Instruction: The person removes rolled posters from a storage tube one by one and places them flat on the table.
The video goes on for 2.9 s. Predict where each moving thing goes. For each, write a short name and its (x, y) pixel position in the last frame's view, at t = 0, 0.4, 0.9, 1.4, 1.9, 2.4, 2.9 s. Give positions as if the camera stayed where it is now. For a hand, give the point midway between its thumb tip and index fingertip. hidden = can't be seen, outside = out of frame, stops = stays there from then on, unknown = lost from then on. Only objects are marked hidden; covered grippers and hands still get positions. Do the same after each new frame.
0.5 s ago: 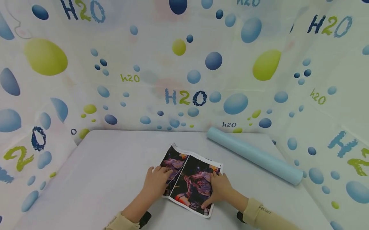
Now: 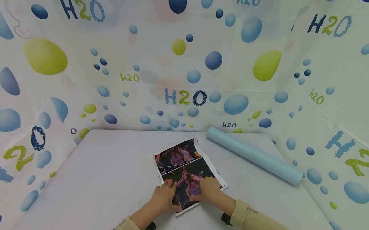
glossy poster with two basketball photos: (184, 170) (184, 173) (184, 175) (186, 179) stops
left hand: (175, 196) (167, 197) (165, 201) (166, 207) stops
right hand: (194, 195) (192, 203) (194, 177) (195, 167) stops

